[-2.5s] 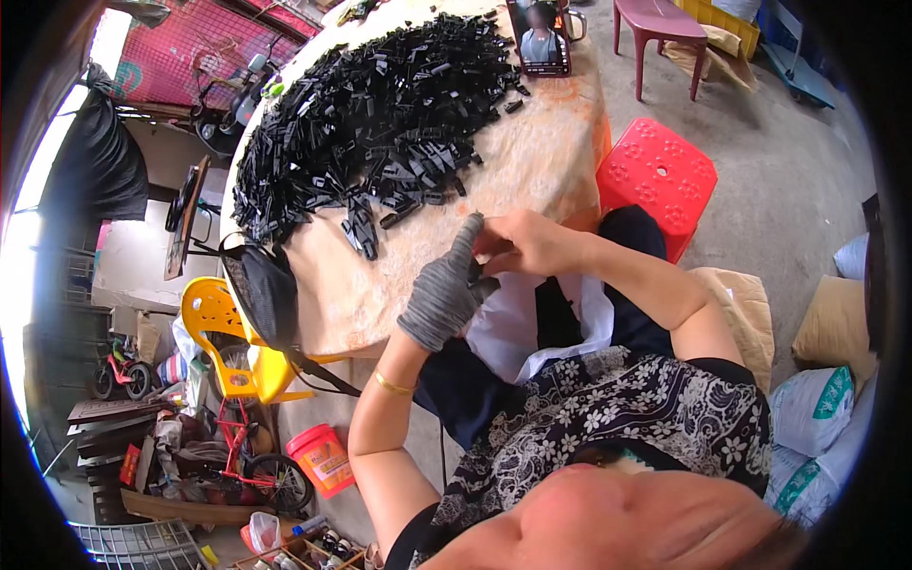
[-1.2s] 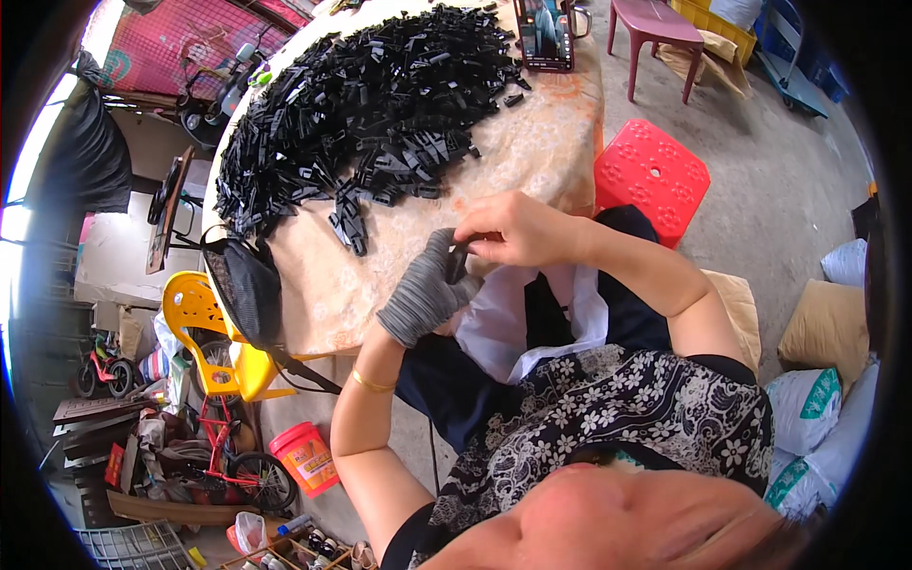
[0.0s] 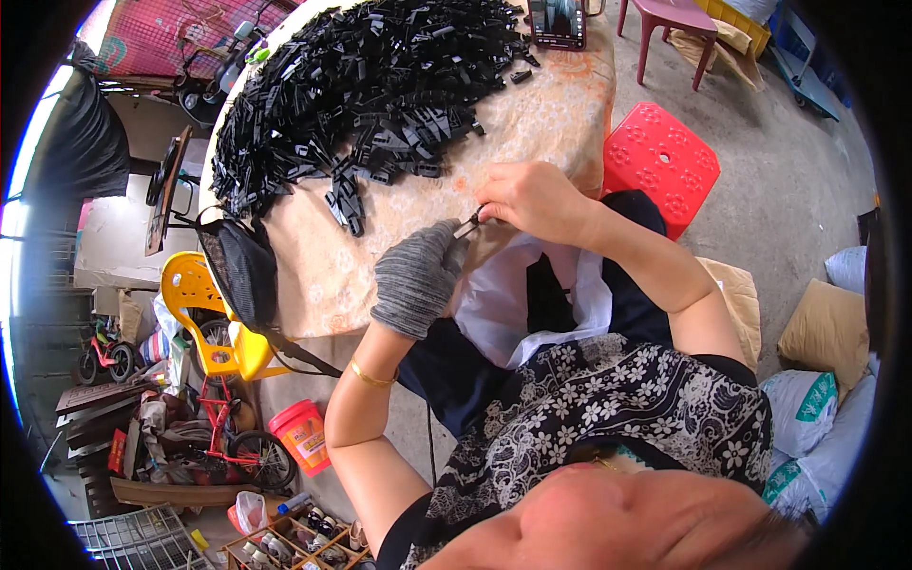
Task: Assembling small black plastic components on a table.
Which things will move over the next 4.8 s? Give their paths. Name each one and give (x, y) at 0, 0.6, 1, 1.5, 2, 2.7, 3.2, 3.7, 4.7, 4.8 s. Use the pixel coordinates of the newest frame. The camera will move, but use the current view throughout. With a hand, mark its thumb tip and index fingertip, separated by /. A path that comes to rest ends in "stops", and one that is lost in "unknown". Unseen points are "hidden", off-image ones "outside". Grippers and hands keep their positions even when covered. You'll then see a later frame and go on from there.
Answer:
black plastic clip with wire loop: (462, 231) (467, 226) (471, 223) (476, 219) (506, 278) hidden hidden hidden hidden hidden
black plastic clip with wire loop: hidden hidden hidden hidden hidden (377, 226) (420, 243) (440, 243) (457, 228) (458, 229)
small black plastic cap: hidden hidden hidden hidden hidden (485, 149) (455, 217) (459, 225) hidden hidden
left hand: (460, 245)/(456, 227) (469, 235)/(456, 220) (470, 224)/(452, 216) (474, 227)/(464, 204) (493, 292)/(480, 220) (377, 235)/(364, 222) (426, 254)/(412, 232) (431, 256)/(427, 236) (456, 242)/(440, 230) (457, 240)/(442, 228)
right hand: (484, 217)/(487, 208) (479, 223)/(480, 211) (488, 219)/(488, 210) (495, 225)/(485, 214) (528, 280)/(528, 264) (495, 158)/(494, 148) (471, 222)/(462, 210) (477, 224)/(464, 212) (470, 230)/(461, 221) (470, 232)/(464, 219)

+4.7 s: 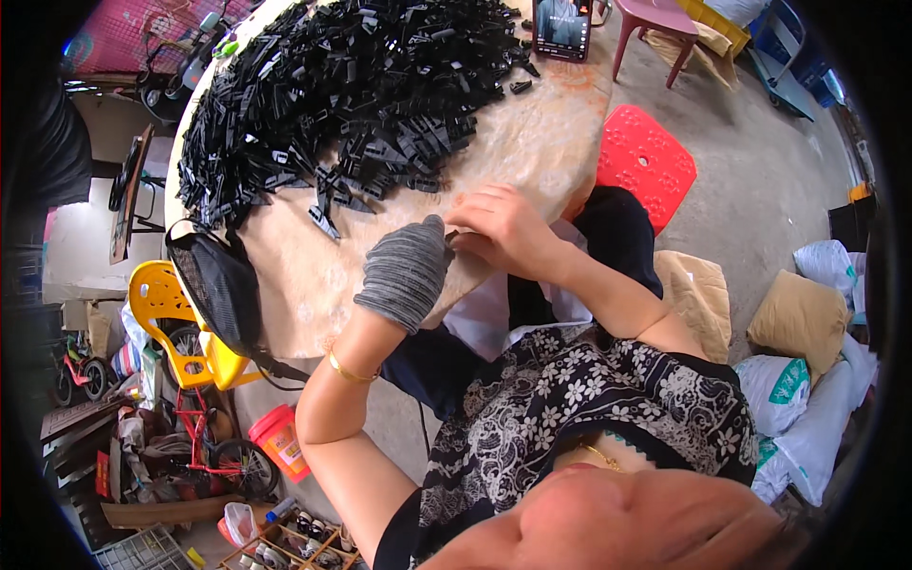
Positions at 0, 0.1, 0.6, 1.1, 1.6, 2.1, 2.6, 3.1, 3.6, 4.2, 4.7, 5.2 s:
black plastic clip with wire loop: (323, 224) (323, 224) (323, 224) (323, 224) (323, 217) (392, 231) (429, 239) (446, 255) (440, 256) (446, 253) (455, 255) (464, 245)
small black plastic cap: hidden hidden hidden hidden hidden (486, 133) (453, 238) (457, 239) (462, 239) (464, 241) hidden hidden
left hand: (448, 253)/(432, 241) (449, 250)/(434, 239) (450, 247)/(437, 236) (483, 280)/(458, 210) (314, 232)/(321, 204) (390, 240)/(382, 221) (422, 245)/(431, 232) (457, 272)/(448, 240) (433, 271)/(429, 249) (440, 271)/(437, 244) (448, 262)/(438, 250) (455, 263)/(447, 249)
right hand: (465, 243)/(455, 233) (465, 244)/(459, 231) (469, 243)/(469, 236) (468, 260)/(469, 242) (483, 174)/(477, 161) (493, 134)/(487, 124) (467, 243)/(455, 229) (467, 256)/(454, 240) (474, 244)/(467, 232) (476, 247)/(468, 238) (472, 248)/(466, 236) (482, 246)/(480, 240)

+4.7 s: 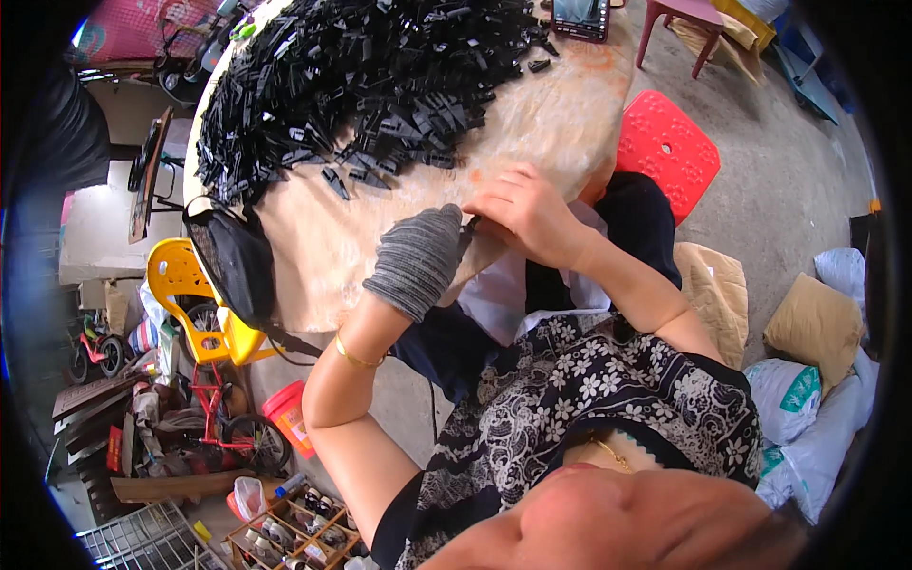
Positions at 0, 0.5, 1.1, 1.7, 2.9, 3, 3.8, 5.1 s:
black plastic clip with wire loop: hidden hidden hidden hidden (443, 224) (447, 222) (473, 218) (468, 209)
left hand: (460, 239)/(450, 227) (467, 241)/(458, 227) (488, 260)/(471, 199) (335, 184)/(342, 160) (447, 235)/(439, 214) (448, 234)/(442, 214) (469, 233)/(462, 217) (474, 224)/(466, 179)
right hand: (483, 227)/(478, 214) (494, 225)/(492, 218) (485, 245)/(480, 230) (506, 113)/(495, 96) (516, 186)/(510, 175) (511, 194)/(505, 183) (500, 209)/(497, 199) (487, 216)/(483, 200)

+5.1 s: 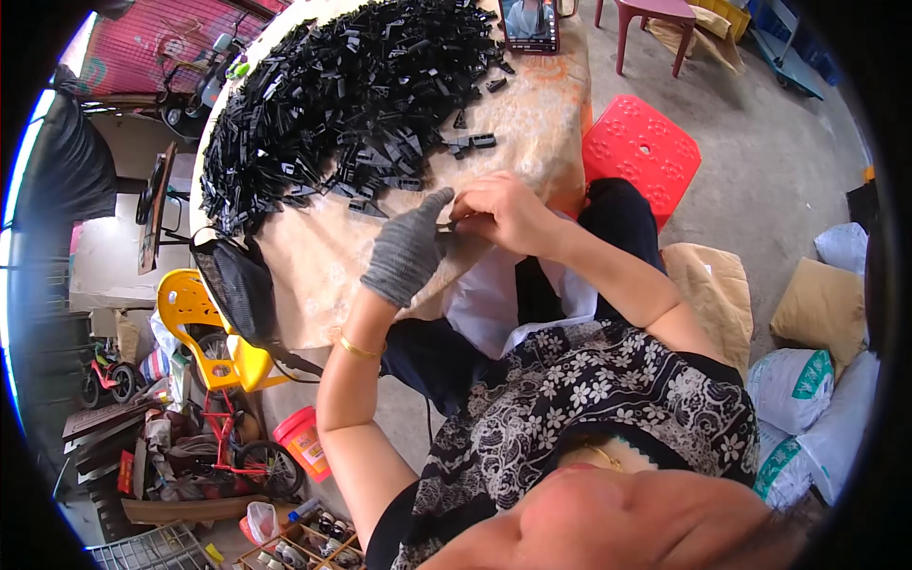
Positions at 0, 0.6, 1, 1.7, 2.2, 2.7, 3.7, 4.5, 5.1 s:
black plastic clip with wire loop: hidden hidden hidden (423, 231) (435, 243) (438, 247) hidden hidden hidden
small black plastic cap: (483, 141) (484, 140) (461, 201) (438, 208) (444, 221) (449, 236) hidden hidden hidden
left hand: (455, 242)/(443, 200) (495, 283)/(484, 223) (450, 200)/(445, 181) (423, 252)/(413, 232) (436, 257)/(433, 234) (428, 268)/(424, 247) (451, 246)/(435, 239) (483, 291)/(452, 218) (375, 216)/(369, 200)
right hand: (463, 233)/(459, 218) (481, 159)/(475, 136) (456, 208)/(451, 188) (447, 210)/(442, 200) (455, 242)/(443, 234) (461, 239)/(439, 222) (462, 245)/(457, 236) (472, 269)/(457, 250) (508, 92)/(493, 79)

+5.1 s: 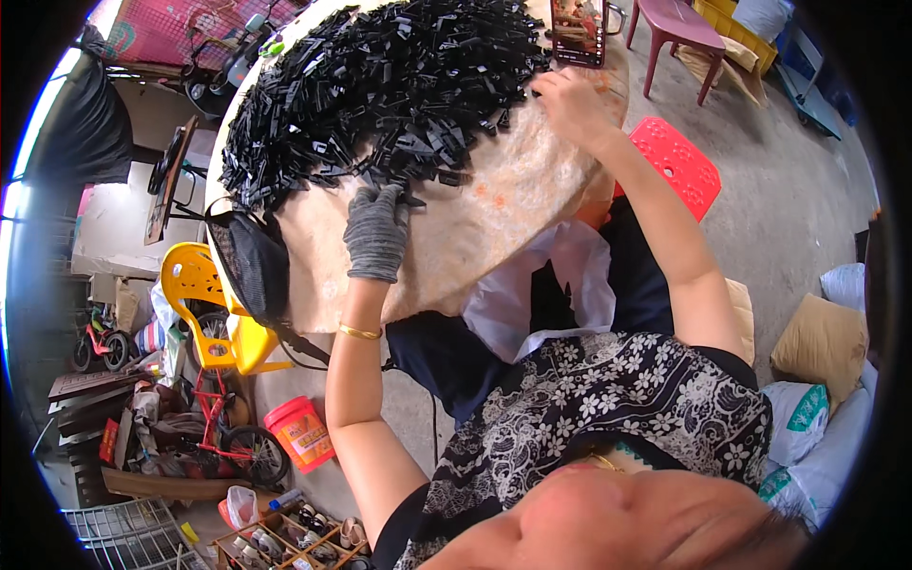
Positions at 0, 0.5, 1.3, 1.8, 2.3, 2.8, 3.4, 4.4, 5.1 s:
black plastic clip with wire loop: (408, 199) (423, 213) (472, 222) (482, 227) (488, 230) (494, 241) (502, 254) (495, 249) (495, 249)
black plastic clip with wire loop: hidden hidden hidden hidden hidden hidden hidden (420, 220) (465, 229)
left hand: (400, 208)/(395, 191) (417, 221)/(416, 207) (466, 240)/(459, 225) (468, 245)/(467, 229) (489, 237)/(473, 230) (493, 230)/(481, 220) (508, 278)/(497, 202) (435, 229)/(414, 186) (465, 243)/(461, 221)
right hand: (542, 101)/(528, 87) (500, 224)/(485, 216) (517, 216)/(504, 206) (509, 220)/(501, 212) (503, 228)/(497, 219) (506, 231)/(502, 219) (509, 260)/(495, 237) (507, 150)/(499, 139) (495, 221)/(484, 214)

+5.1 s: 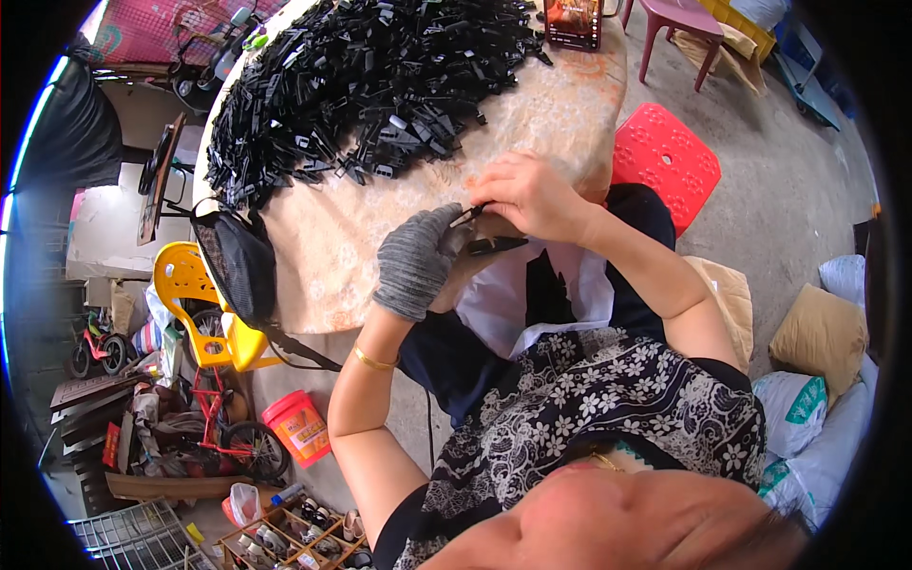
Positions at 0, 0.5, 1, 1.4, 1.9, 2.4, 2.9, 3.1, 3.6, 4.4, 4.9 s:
black plastic clip with wire loop: (494, 245) (494, 245) (494, 245) (494, 245) (494, 245) (494, 245) (494, 245) (494, 245) (494, 245) (494, 245) (472, 264)
black plastic clip with wire loop: (460, 219) (470, 211) (495, 245) (516, 273) hidden hidden hidden hidden hidden hidden hidden
black plastic clip with wire loop: hidden hidden hidden hidden hidden hidden (457, 213) (458, 214) (475, 206) (461, 211) (503, 267)
left hand: (460, 234)/(456, 212) (472, 221)/(457, 213) (485, 215)/(467, 207) (502, 248)/(483, 171) (401, 149)/(405, 122) (416, 175)/(410, 158) (446, 229)/(444, 211) (449, 229)/(447, 212) (471, 216)/(452, 205) (463, 219)/(459, 174) (414, 176)/(409, 148)
right hand: (492, 212)/(481, 204) (492, 209)/(488, 202) (495, 217)/(495, 205) (491, 233)/(482, 214) (488, 204)/(488, 193) (496, 139)/(494, 132) (488, 206)/(481, 198) (487, 208)/(481, 200) (488, 209)/(486, 194) (477, 214)/(475, 199) (480, 230)/(477, 220)

